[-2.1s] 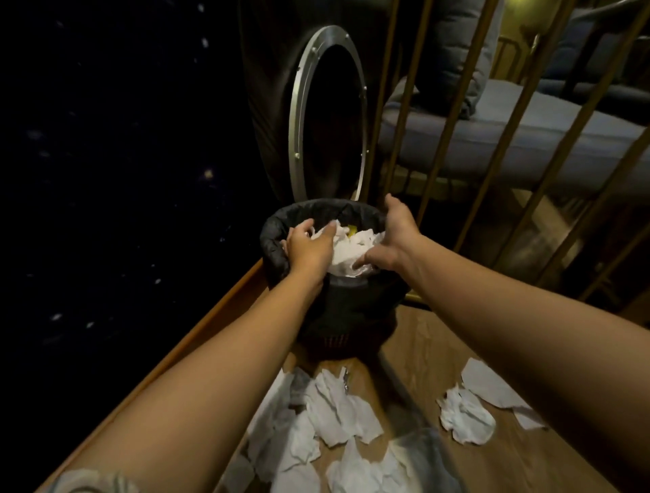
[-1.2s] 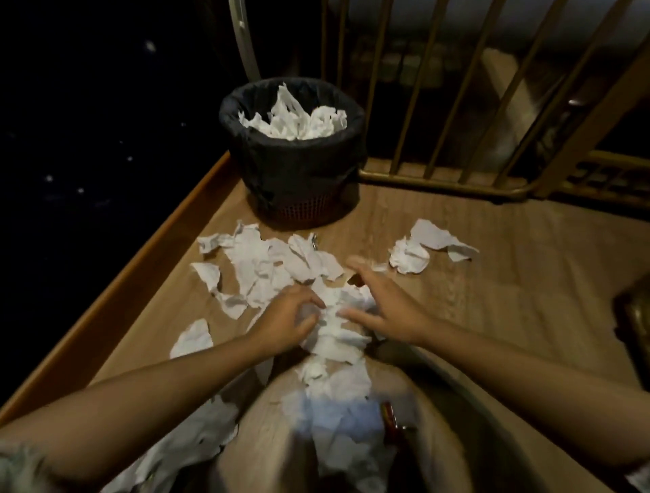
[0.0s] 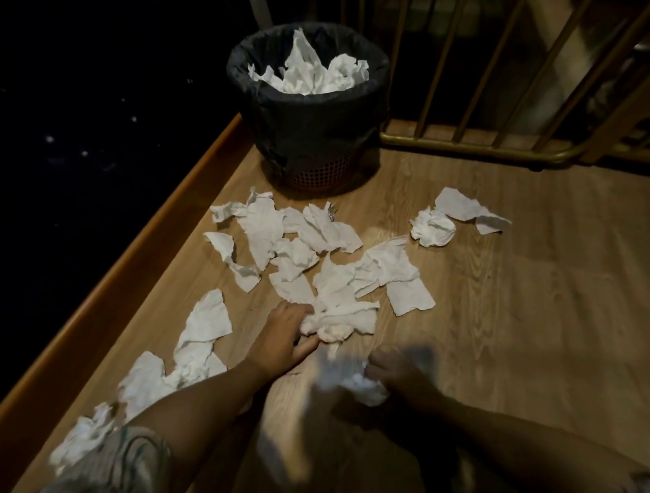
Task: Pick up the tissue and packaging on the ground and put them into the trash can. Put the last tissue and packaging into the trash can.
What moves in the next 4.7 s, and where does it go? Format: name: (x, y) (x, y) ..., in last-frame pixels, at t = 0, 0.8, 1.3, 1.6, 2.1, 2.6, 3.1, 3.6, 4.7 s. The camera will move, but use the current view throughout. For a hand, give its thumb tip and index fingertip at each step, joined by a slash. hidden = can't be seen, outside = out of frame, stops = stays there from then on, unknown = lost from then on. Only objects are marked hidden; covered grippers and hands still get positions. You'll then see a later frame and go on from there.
bunch of white tissues: (350, 295) (338, 285) (345, 302) (353, 298) (326, 197) (317, 95) (327, 86) (335, 101) hidden
left hand: (324, 334)/(316, 314) (328, 298)/(317, 275) (320, 309)/(316, 287) (320, 303)/(324, 291) (292, 198)/(303, 183) (280, 56)/(272, 26) (289, 55)/(261, 34) (296, 78)/(306, 42) (345, 313)/(341, 296)
right hand: (372, 375)/(372, 380) (360, 274)/(368, 237) (368, 312)/(374, 300) (389, 299)/(400, 300) (358, 185)/(350, 174) (290, 66)/(318, 84) (353, 4)/(363, 29) (350, 53)/(345, 13) (397, 397)/(399, 361)

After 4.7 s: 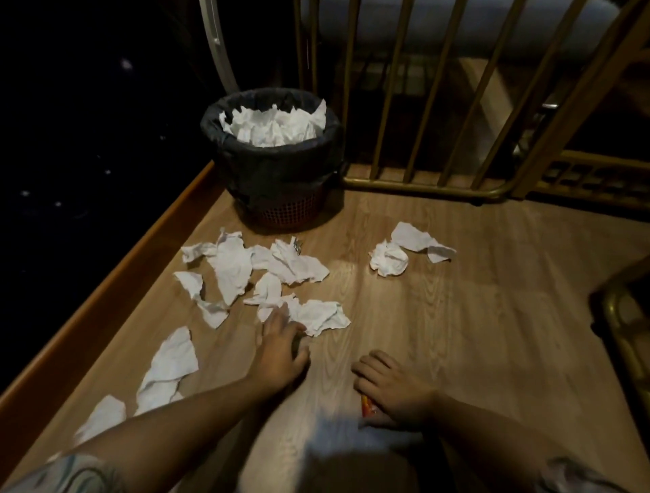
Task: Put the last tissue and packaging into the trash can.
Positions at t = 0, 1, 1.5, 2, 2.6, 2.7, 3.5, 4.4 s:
orange snack wrapper: (367, 405) (378, 308) (382, 272) hidden hidden hidden hidden hidden
gold and silver wrapper: (296, 245) (296, 245) (296, 245) (296, 245) (319, 334) hidden hidden hidden
crumpled tissue ball: (388, 258) (388, 258) (375, 269) (354, 321) (335, 326) (332, 326) (254, 188) (287, 105)
flat torn tissue: (420, 242) (409, 235) hidden hidden hidden hidden hidden hidden
bunch of tissue scraps: (290, 263) (297, 265) (307, 287) (305, 332) (270, 352) (263, 341) (217, 178) (244, 114)
left hand: (307, 343)/(304, 326) (340, 295)/(310, 271) (314, 293)/(309, 285) (315, 325)/(301, 319) (269, 346)/(279, 324) (257, 338)/(270, 313) (205, 190)/(196, 173) (231, 108)/(235, 92)
right hand: (358, 422)/(362, 387) (404, 220)/(414, 232) (375, 279)/(379, 276) (353, 301)/(356, 309) (303, 336)/(319, 330) (318, 321)/(329, 329) (242, 184)/(253, 178) (278, 89)/(288, 98)

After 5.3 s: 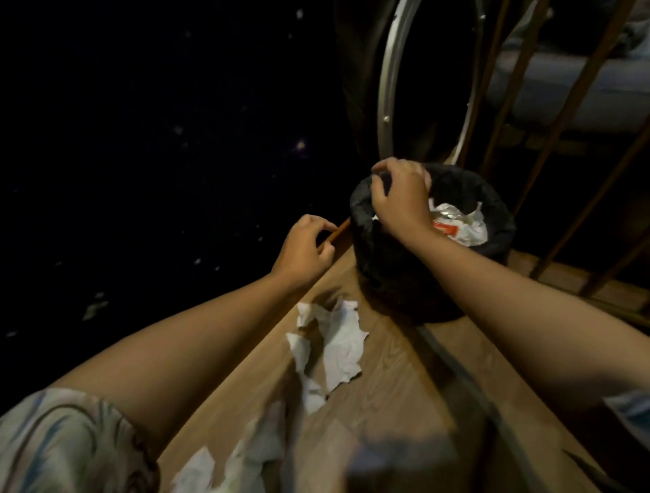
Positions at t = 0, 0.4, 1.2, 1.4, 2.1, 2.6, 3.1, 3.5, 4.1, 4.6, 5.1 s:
dark red wrapper: hidden outside outside outside outside (182, 450) (255, 306) (368, 190) (422, 217) (415, 218) (408, 219)
wrinkled white tissue: (193, 472) (193, 472) (193, 472) outside outside (208, 449) (260, 291) (359, 176) (395, 188) hidden hidden
long white tissue: (256, 447) (256, 447) (256, 447) (258, 441) (273, 440) (253, 376) (347, 280) (431, 188) (433, 190) (386, 180) (386, 180)
left hand: (330, 241)/(336, 228) (222, 359)/(228, 350) outside outside outside/(230, 488) (199, 441)/(194, 424) (275, 294)/(254, 287) (366, 204)/(354, 192) (431, 226)/(415, 184) (339, 180)/(341, 171) (172, 379)/(177, 379)
right hand: (376, 176)/(374, 169) (238, 319)/(260, 332) outside outside (263, 448)/(260, 433) (241, 366)/(243, 352) (341, 234)/(338, 251) (458, 160)/(445, 162) (436, 190)/(441, 183) (363, 166)/(373, 155) (200, 362)/(200, 354)

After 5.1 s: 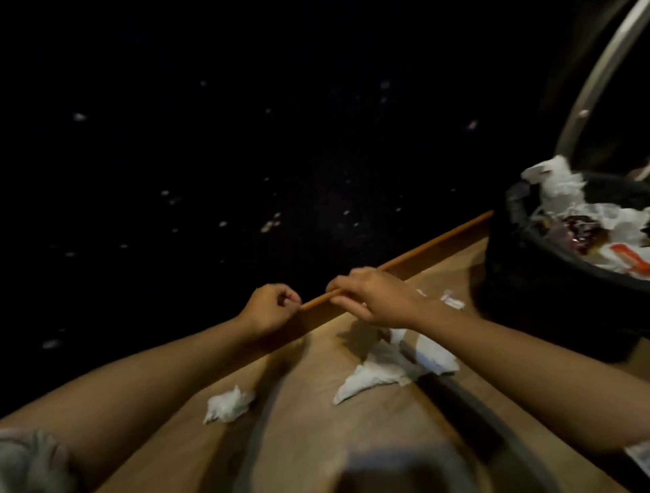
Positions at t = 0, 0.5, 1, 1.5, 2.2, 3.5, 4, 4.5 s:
small crumpled tissue: (229, 405) (242, 400) (314, 363) (349, 373) hidden hidden hidden hidden
twisted tissue strip: (395, 333) (395, 333) (377, 359) (406, 374) hidden outside hidden hidden
large torn tissue: (435, 348) (435, 348) (435, 348) (435, 348) (446, 336) (547, 194) (589, 213) (591, 210)
left hand: (295, 305)/(299, 307) (259, 396)/(239, 396) (314, 367)/(324, 361) (365, 361)/(366, 361) (439, 315)/(447, 289) (579, 183)/(568, 174) (590, 241)/(598, 229) (600, 221)/(576, 207)
right hand: (332, 298)/(330, 292) (355, 384)/(364, 344) (390, 388)/(386, 382) (413, 353)/(408, 346) (434, 359)/(440, 347) outside (621, 252)/(615, 230) outside

